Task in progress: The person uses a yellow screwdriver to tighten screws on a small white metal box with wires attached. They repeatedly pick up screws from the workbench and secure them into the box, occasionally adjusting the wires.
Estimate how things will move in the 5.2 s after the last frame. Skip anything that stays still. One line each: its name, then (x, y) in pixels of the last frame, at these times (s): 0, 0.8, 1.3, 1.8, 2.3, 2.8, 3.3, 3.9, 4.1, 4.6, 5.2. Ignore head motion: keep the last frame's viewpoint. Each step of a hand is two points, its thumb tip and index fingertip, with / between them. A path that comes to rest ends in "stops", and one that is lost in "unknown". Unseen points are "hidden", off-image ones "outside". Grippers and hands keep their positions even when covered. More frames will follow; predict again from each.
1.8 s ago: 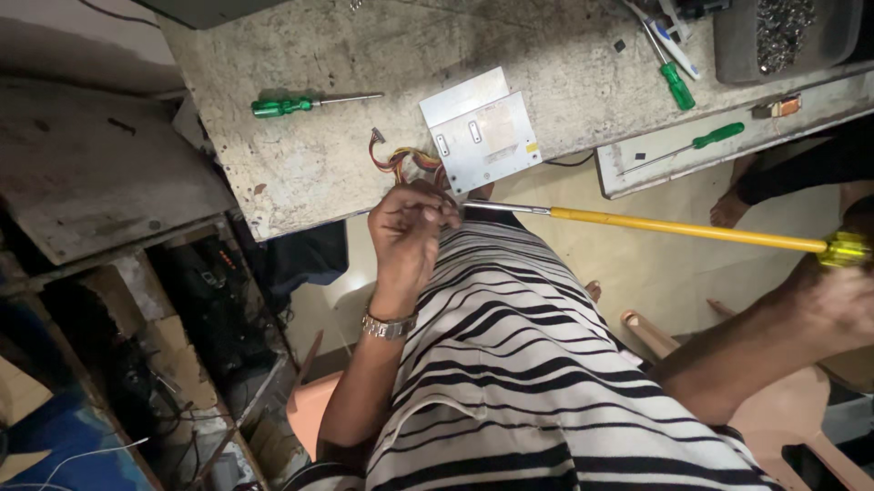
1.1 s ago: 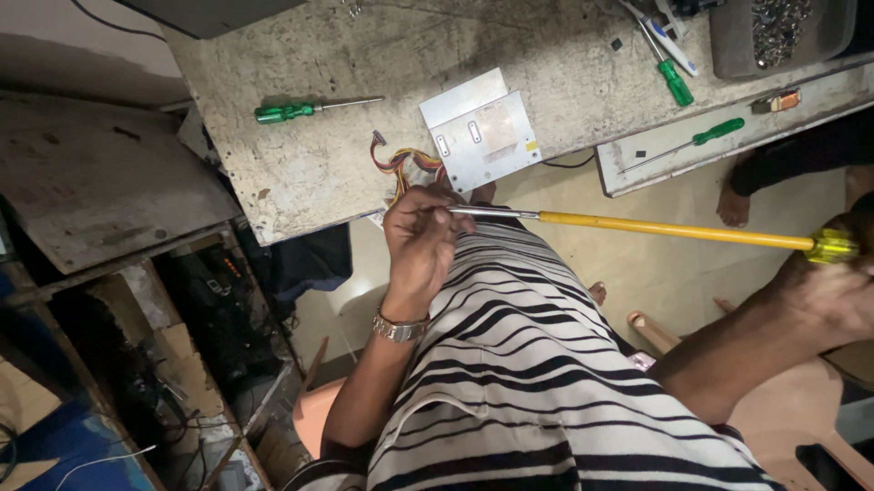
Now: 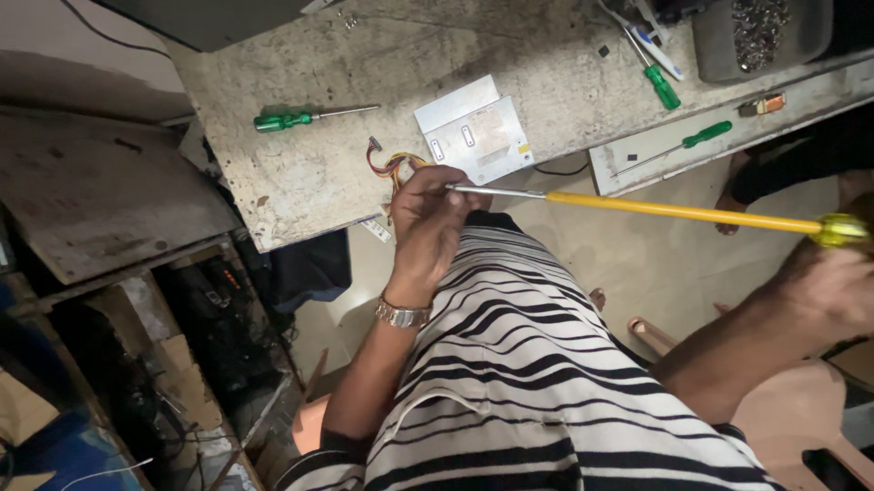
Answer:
long yellow screwdriver: (683, 213) (699, 181) (692, 179) (662, 200) (608, 143) (592, 149) (590, 157) (594, 154) (603, 161) (584, 145) (577, 152)
small metal screw: (448, 187) (539, 157) (528, 161) (527, 161) hidden hidden hidden hidden hidden hidden hidden
left hand: (461, 194)/(459, 174) (521, 174)/(501, 115) (522, 174)/(500, 116) (522, 177)/(500, 117) (571, 162)/(585, 137) (574, 162)/(571, 141) (570, 168)/(577, 145) (572, 172)/(570, 152) (579, 180)/(584, 160) (553, 156)/(584, 138) (551, 164)/(587, 143)
right hand: outside/(865, 266) outside outside/(873, 228) (868, 258)/(810, 250) (726, 153)/(675, 106) (750, 124)/(664, 134) (713, 147)/(667, 159) (752, 120)/(686, 158) (753, 153)/(684, 163) (725, 86)/(670, 134) (706, 141)/(683, 172)

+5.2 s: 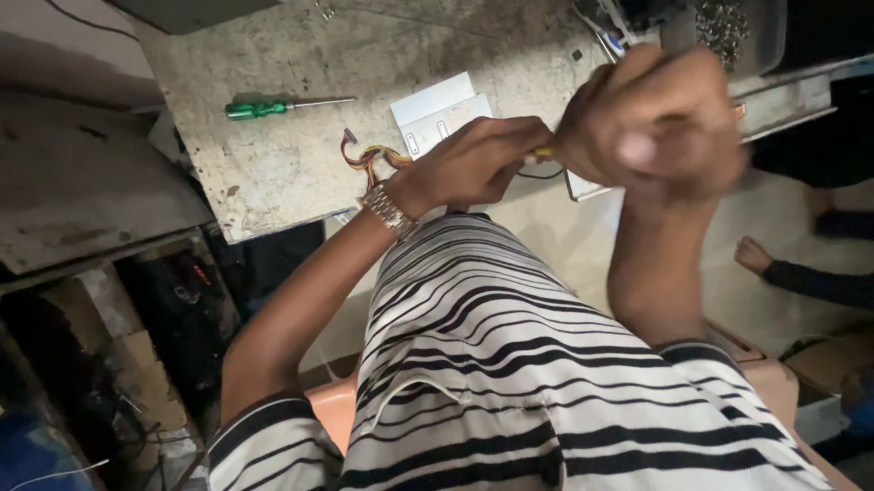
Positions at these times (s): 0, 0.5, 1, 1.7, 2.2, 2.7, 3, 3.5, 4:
long yellow screwdriver: (549, 150) (559, 143) (545, 134) (576, 140) (583, 146) (579, 144) (563, 139) (575, 137) (577, 143)
left hand: (526, 163)/(560, 143) (545, 163)/(571, 137) (533, 159)/(556, 129) (533, 168)/(559, 143) (547, 159)/(567, 146) (524, 165)/(554, 142) stops
right hand: (665, 139)/(645, 170) (678, 118)/(664, 151) (631, 66)/(593, 105) (701, 109)/(638, 117) (720, 86)/(651, 103) (700, 88)/(646, 110) (678, 103)/(637, 140) (710, 109)/(654, 132) (721, 110)/(680, 143)

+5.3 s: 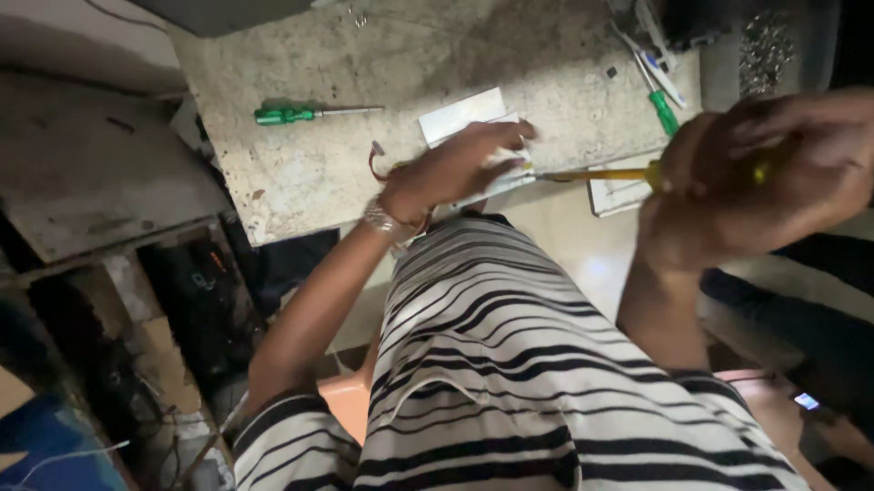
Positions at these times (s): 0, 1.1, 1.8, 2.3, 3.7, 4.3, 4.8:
long yellow screwdriver: (642, 175) (684, 228) (701, 254) (655, 195) (629, 180) (637, 171) (682, 152)
small metal screw: hidden hidden hidden (428, 208) (423, 206) (423, 200) (496, 139)
left hand: (510, 160)/(527, 133) (319, 35)/(314, 27) (350, 198)/(348, 189) (418, 206)/(416, 200) (423, 209)/(421, 200) (437, 211)/(417, 172) (468, 197)/(436, 126)
right hand: (789, 161)/(727, 136) outside/(816, 261) outside/(860, 308) outside/(851, 229) (870, 159)/(832, 192) (863, 155)/(837, 179) outside/(852, 204)

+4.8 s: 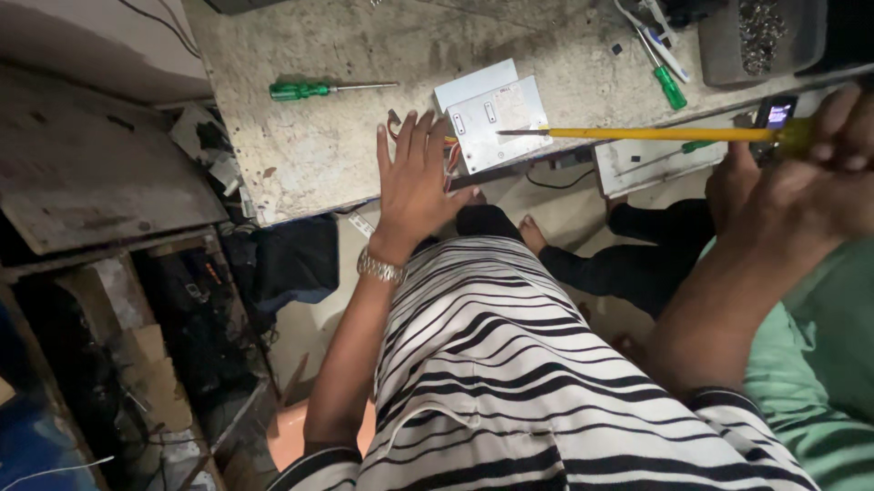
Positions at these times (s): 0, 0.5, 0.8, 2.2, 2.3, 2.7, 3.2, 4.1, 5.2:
long yellow screwdriver: (683, 134) (652, 172) (647, 164) (500, 106) (490, 110) (497, 112) (517, 153) (499, 99) (499, 133)
small metal screw: (500, 132) (476, 166) (475, 163) hidden hidden hidden hidden hidden hidden
left hand: (473, 192)/(441, 120) (475, 188)/(448, 99) (480, 188)/(448, 100) (483, 136)/(485, 109) (488, 134)/(482, 107) (487, 135)/(488, 105) (483, 165)/(490, 147) (460, 147)/(484, 120) (483, 150)/(483, 134)
right hand: outside/(853, 169) outside/(817, 174) outside/(801, 162) (567, 15)/(514, 57) (546, 23)/(505, 55) outside/(512, 49) (559, 90)/(524, 114) (488, 41)/(486, 81) (557, 2)/(507, 56)

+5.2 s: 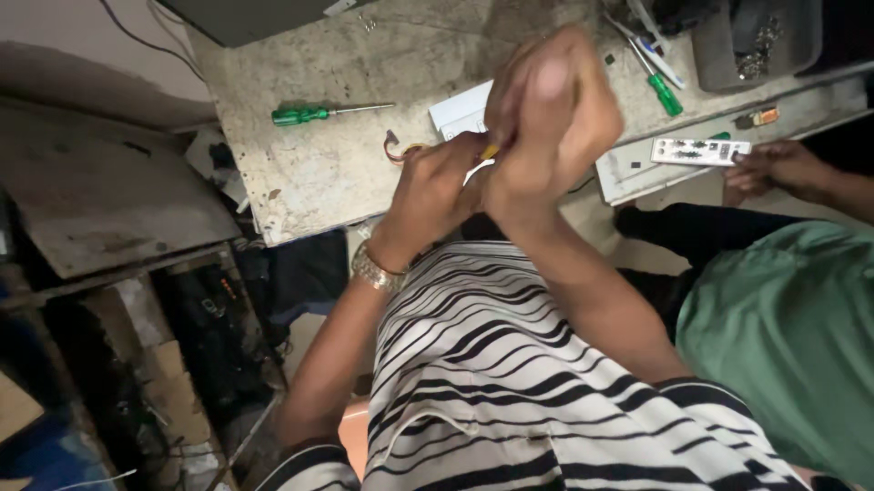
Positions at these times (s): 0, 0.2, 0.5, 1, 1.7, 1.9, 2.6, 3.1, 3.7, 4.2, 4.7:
long yellow screwdriver: (492, 150) (501, 95) (496, 154) (491, 141) (503, 159) (502, 132) (498, 123) (484, 117) (548, 134) (566, 211) (597, 233)
left hand: (481, 164)/(480, 148) (481, 162)/(483, 152) (472, 176)/(478, 160) (469, 164)/(480, 144) (466, 186)/(486, 179) (483, 166)/(501, 145) (480, 157)/(491, 131) (475, 155)/(482, 140) (397, 95)/(390, 88) (365, 67)/(361, 51) (365, 68)/(358, 58)
right hand: (530, 36)/(492, 82) (512, 99)/(498, 125) (537, 81)/(496, 109) (509, 34)/(475, 78) (486, 135)/(491, 189) (556, 69)/(526, 114) (508, 63)/(497, 102) (504, 73)/(478, 112) (671, 49)/(612, 80) (659, 263)/(658, 229) (762, 279)/(734, 248)

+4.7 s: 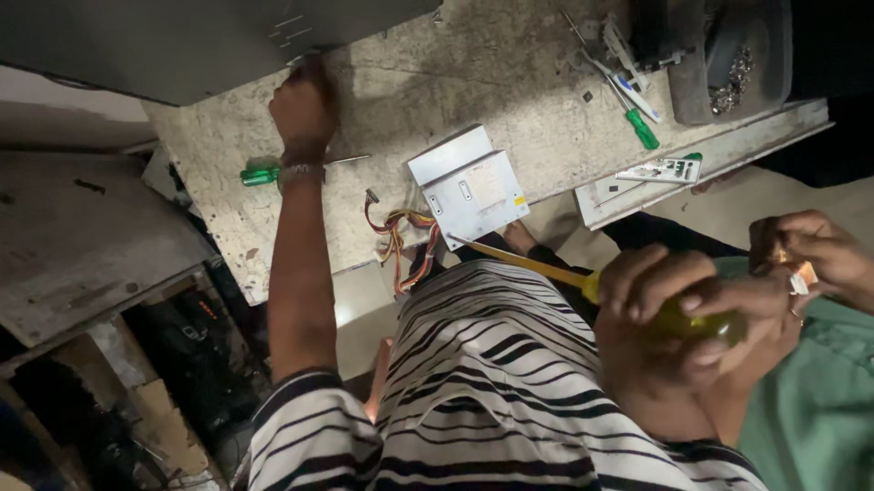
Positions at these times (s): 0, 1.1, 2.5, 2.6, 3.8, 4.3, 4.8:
long yellow screwdriver: (580, 282) (640, 187) (669, 226) (665, 229) (640, 229) (526, 244) (498, 239)
small metal screw: hidden (404, 172) (473, 210) (474, 212) (454, 223) hidden hidden
left hand: (329, 75)/(320, 65) (402, 172)/(404, 168) (451, 235)/(423, 163) (454, 229)/(427, 159) (457, 225)/(430, 159) (468, 236)/(463, 195) (449, 241)/(454, 216)
right hand: (736, 341)/(710, 304) (870, 204)/(828, 220) outside/(842, 256) outside/(839, 250) (851, 243)/(779, 232) (560, 291)/(520, 248) (487, 316)/(489, 315)

